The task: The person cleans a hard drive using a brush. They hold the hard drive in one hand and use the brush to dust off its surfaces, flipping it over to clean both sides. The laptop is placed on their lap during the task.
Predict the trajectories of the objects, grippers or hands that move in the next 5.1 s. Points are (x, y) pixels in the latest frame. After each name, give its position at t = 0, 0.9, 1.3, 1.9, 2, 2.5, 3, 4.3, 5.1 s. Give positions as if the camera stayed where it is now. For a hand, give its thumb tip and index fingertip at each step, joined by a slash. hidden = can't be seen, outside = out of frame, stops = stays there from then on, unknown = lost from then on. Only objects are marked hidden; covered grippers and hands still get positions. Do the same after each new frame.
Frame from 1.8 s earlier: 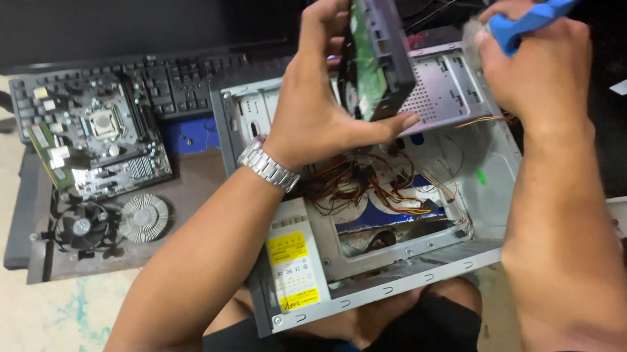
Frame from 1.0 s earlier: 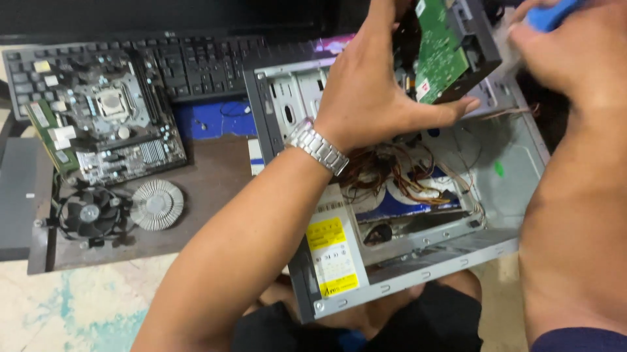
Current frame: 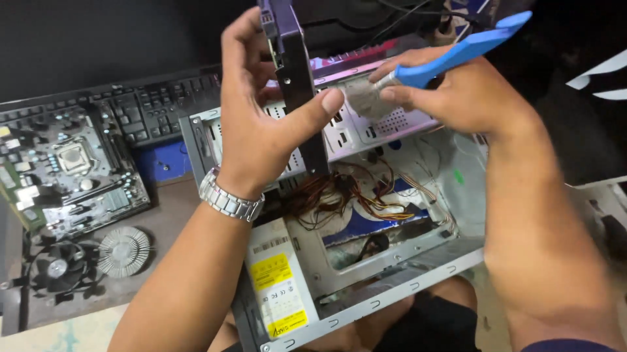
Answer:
hard drive with green circuit board: (294, 78) (250, 87) (261, 89) (234, 88) (235, 81) (354, 124) (377, 152) (350, 126) (374, 108)
blue-handled paintbrush: (431, 68) (362, 67) (341, 92) (309, 74) (332, 68) (438, 116) (551, 129) (498, 94) (484, 69)
left hand: (337, 97)/(272, 17) (272, 71)/(246, 20) (285, 76)/(248, 21) (249, 72)/(207, 14) (260, 74)/(217, 15) (365, 195)/(362, 63) (384, 216)/(399, 93) (345, 165)/(367, 71) (330, 101)/(328, 60)
right hand: (389, 84)/(381, 70) (333, 85)/(328, 69) (312, 117)/(327, 119) (302, 89)/(302, 97) (314, 97)/(320, 106) (387, 126)/(389, 125) (490, 144)/(481, 119) (428, 85)/(430, 76) (407, 99)/(391, 93)

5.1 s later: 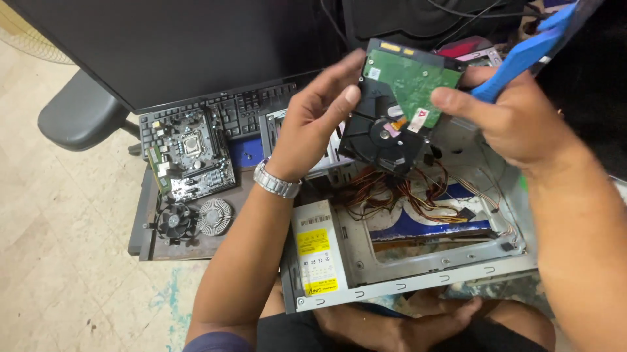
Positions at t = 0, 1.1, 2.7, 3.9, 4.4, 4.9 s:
hard drive with green circuit board: (400, 106) (358, 67) (326, 191) (337, 207) (330, 203) (343, 217)
blue-handled paintbrush: (509, 68) (475, 98) (461, 256) (474, 189) (460, 164) (443, 130)
left hand: (357, 98)/(362, 66) (331, 84)/(330, 78) (303, 205)/(305, 198) (315, 218)/(312, 207) (310, 212)/(311, 206) (323, 229)/(324, 212)
right hand: (432, 97)/(421, 93) (463, 91)/(470, 66) (450, 255)/(439, 230) (489, 187)/(467, 175) unknown

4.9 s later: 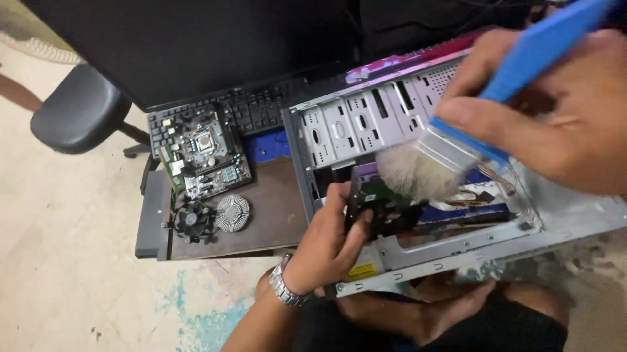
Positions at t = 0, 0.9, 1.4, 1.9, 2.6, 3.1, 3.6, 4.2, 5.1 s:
hard drive with green circuit board: (384, 200) (376, 189) (383, 196) (387, 202) (386, 196) (369, 181) (359, 175) (352, 169) (363, 171)
blue-handled paintbrush: (485, 110) (537, 123) (519, 157) (471, 152) (495, 89) (513, 162) (474, 240) (460, 232) (459, 221)
left hand: (365, 214)/(363, 197) (354, 209)/(350, 192) (360, 209)/(353, 198) (359, 219)/(353, 204) (359, 214)/(351, 205) (348, 199)/(344, 180) (344, 193)/(336, 182) (338, 192)/(329, 186) (344, 194)/(333, 180)
right hand: (447, 102)/(457, 110) (530, 149)/(508, 120) (498, 170)/(480, 149) (471, 167)/(450, 137) (477, 105)/(467, 87) (503, 177)/(497, 146) (448, 252)/(444, 229) (443, 249)/(436, 222) (429, 256)/(414, 233)

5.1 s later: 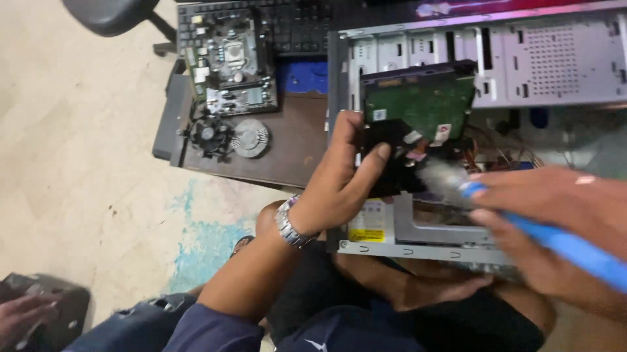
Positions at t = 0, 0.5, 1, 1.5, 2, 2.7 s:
hard drive with green circuit board: (413, 129) (402, 142) (448, 127) (436, 141) (384, 98) (350, 277)
blue-handled paintbrush: (514, 217) (561, 218) (608, 219) outside outside (618, 195)
left hand: (383, 149)/(374, 131) (401, 146)/(405, 115) (407, 141)/(408, 114) (401, 153)/(402, 125) (357, 109)/(381, 115) (251, 304)/(428, 252)

